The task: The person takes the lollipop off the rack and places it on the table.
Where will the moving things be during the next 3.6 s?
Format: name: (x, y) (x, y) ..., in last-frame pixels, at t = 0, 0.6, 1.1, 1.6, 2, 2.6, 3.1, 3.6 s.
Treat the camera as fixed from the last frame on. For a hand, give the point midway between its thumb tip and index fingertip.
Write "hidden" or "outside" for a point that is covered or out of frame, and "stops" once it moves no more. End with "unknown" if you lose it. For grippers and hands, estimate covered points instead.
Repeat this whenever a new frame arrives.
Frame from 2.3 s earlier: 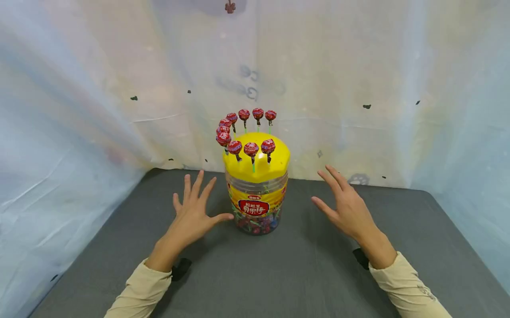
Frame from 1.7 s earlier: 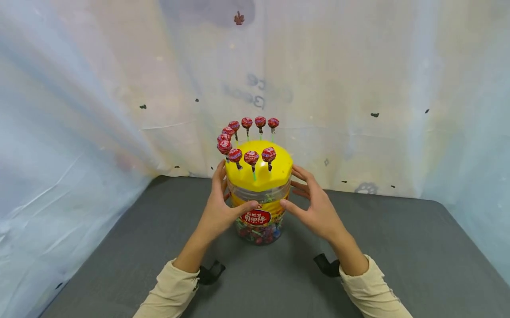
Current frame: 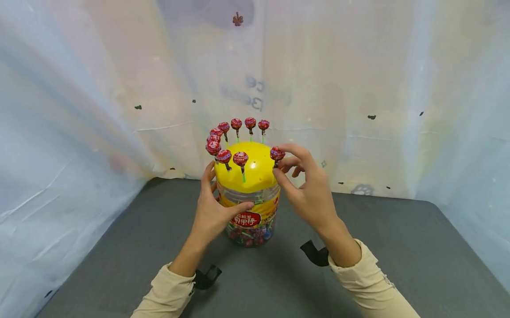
red lollipop with yellow stick: (277, 156) (296, 186) (295, 202) (296, 214) (297, 219) (296, 221) (296, 229) (296, 229)
right hand: (273, 160) (294, 187) (290, 202) (292, 213) (293, 218) (292, 219) (280, 192) (276, 191)

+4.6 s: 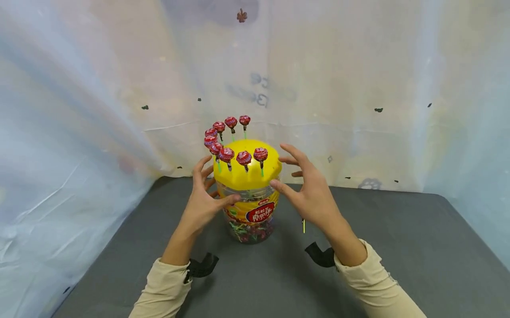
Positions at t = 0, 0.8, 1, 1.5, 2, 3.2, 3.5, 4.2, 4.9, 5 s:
red lollipop with green stick: (261, 157) (261, 156) (267, 148) (294, 167) (305, 186) (318, 206) (318, 211) (315, 216) stops
right hand: (273, 165) (259, 160) (263, 153) (289, 171) (300, 189) (314, 208) (314, 212) (310, 216) (313, 209) (311, 204)

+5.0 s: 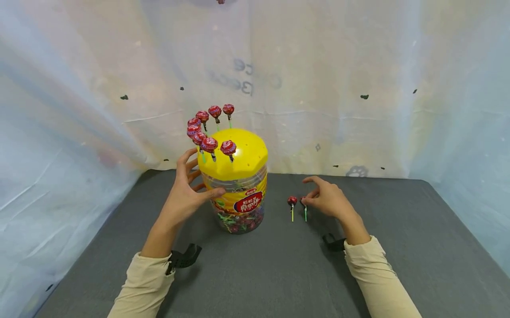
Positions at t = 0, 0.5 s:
right hand: (299, 192) (263, 185)

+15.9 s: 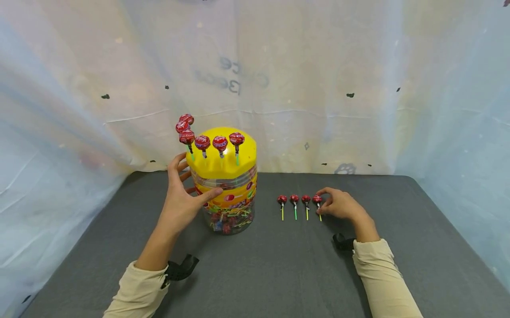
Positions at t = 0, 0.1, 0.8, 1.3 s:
right hand: (314, 205) (315, 205) (262, 179) (251, 186)

